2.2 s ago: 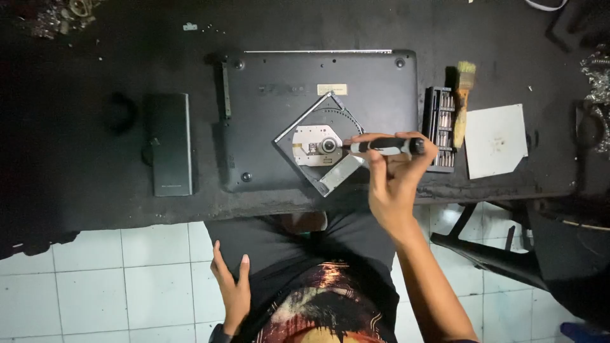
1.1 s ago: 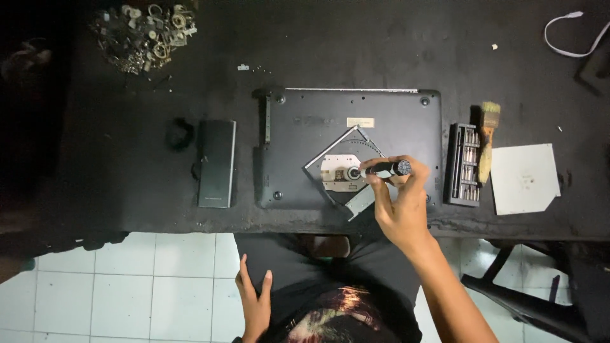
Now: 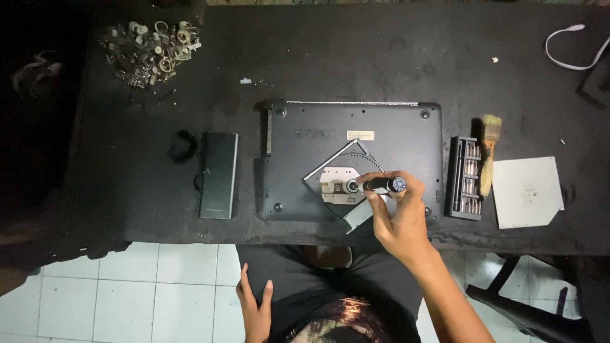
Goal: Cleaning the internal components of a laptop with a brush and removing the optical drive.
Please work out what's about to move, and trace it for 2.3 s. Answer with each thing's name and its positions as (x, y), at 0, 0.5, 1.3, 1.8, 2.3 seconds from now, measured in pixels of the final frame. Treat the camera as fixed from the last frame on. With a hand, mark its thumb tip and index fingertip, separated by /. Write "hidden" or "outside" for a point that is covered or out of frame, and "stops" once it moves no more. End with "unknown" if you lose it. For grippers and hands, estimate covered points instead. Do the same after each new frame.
black and silver screwdriver: (380, 185) (443, 160) (438, 138) (437, 152) (437, 152)
right hand: (372, 191)/(388, 175) (442, 156)/(462, 123) (449, 137)/(458, 116) outside outside

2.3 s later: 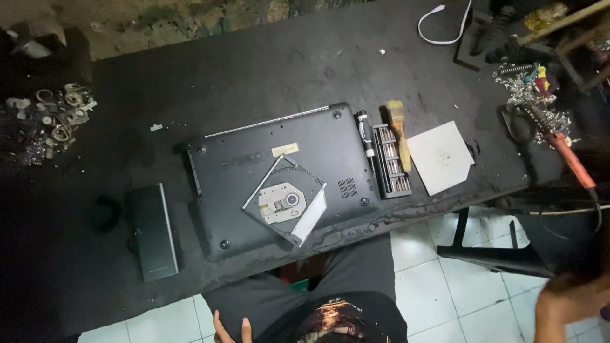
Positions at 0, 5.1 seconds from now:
wooden-handled paintbrush: (400, 135) (308, 146)
left hand: (243, 312)/(216, 315) (255, 323)/(218, 328)
right hand: (581, 267)/(587, 270) (292, 163)/(299, 150)

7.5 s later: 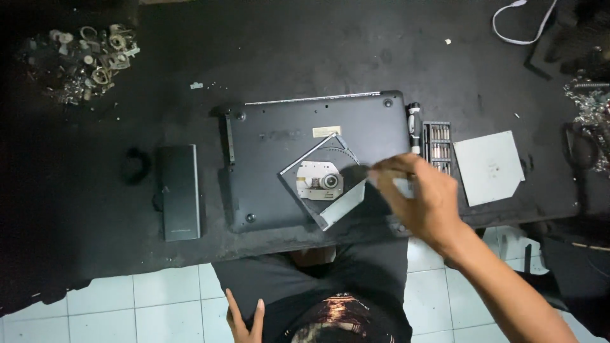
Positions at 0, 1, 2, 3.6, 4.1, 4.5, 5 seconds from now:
wooden-handled paintbrush: (379, 172) (336, 152) (317, 153) (436, 145) stops
left hand: (259, 297)/(225, 292) (258, 297)/(224, 292) (257, 296)/(225, 292) (254, 303)/(222, 294) (260, 307)/(247, 292) (248, 312)/(215, 308) (255, 323)/(221, 318)
right hand: (368, 181)/(379, 174) (316, 162)/(331, 149) (304, 156)/(315, 143) unknown

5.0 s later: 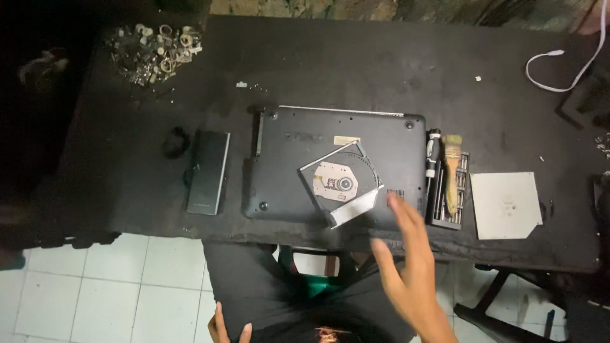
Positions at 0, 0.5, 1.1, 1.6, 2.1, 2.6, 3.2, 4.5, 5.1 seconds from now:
open optical drive: (340, 183) (337, 182) (337, 183) (330, 181) (333, 179) (330, 183) (334, 167) stops
left hand: (247, 317)/(217, 304) (227, 267)/(231, 257) (262, 216)/(266, 185) (268, 220)/(262, 186) (292, 192)/(280, 157) (290, 192)/(285, 158) (331, 185)/(321, 132) stops
right hand: (381, 243)/(390, 202) (339, 203)/(367, 161) (331, 208)/(357, 163) (326, 204)/(359, 162) (333, 202)/(366, 163) (343, 212)/(365, 175) (336, 201)/(348, 146) (335, 189)/(342, 162) (337, 185)/(346, 165)

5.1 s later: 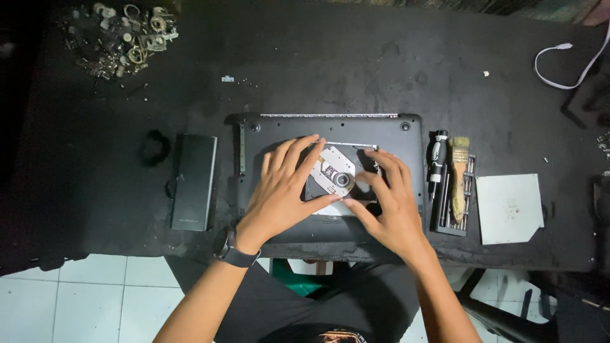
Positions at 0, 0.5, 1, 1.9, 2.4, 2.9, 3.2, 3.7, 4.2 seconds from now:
wooden-handled paintbrush: (458, 178) (458, 178) (459, 176) (439, 129) (412, 136) (349, 129) (388, 156) (389, 214) (375, 225)
left hand: (334, 199)/(326, 142) (338, 200)/(325, 144) (342, 221)/(333, 144) (341, 224)/(330, 142) (341, 227)/(322, 139) (339, 225)/(307, 134) (340, 222)/(310, 134) (342, 222)/(312, 135) (329, 225)/(317, 144)
right hand: (342, 200)/(352, 178) (350, 194)/(360, 184) (455, 205)/(472, 207) (449, 142)/(445, 144) (416, 136)/(426, 134) (353, 134)/(357, 130) (387, 161)/(396, 161) (404, 213)/(402, 211) (376, 231)/(381, 234)

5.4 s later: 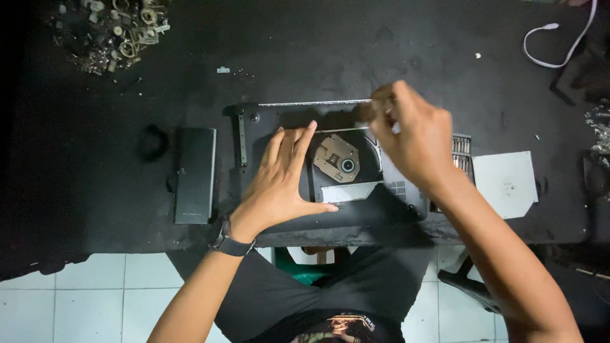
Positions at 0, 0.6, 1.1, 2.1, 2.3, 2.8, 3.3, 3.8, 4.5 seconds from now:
wooden-handled paintbrush: (376, 111) (408, 171) (413, 146) (378, 153) (359, 169) (350, 160) (343, 145) (338, 165) (363, 168)
right hand: (376, 108)/(378, 106) (425, 156)/(421, 157) (425, 141)/(425, 138) (385, 147)/(383, 141) (374, 156)/(371, 152) (360, 145)/(357, 140) (356, 135)/(354, 128) (352, 157)/(351, 151) (377, 161)/(374, 159)

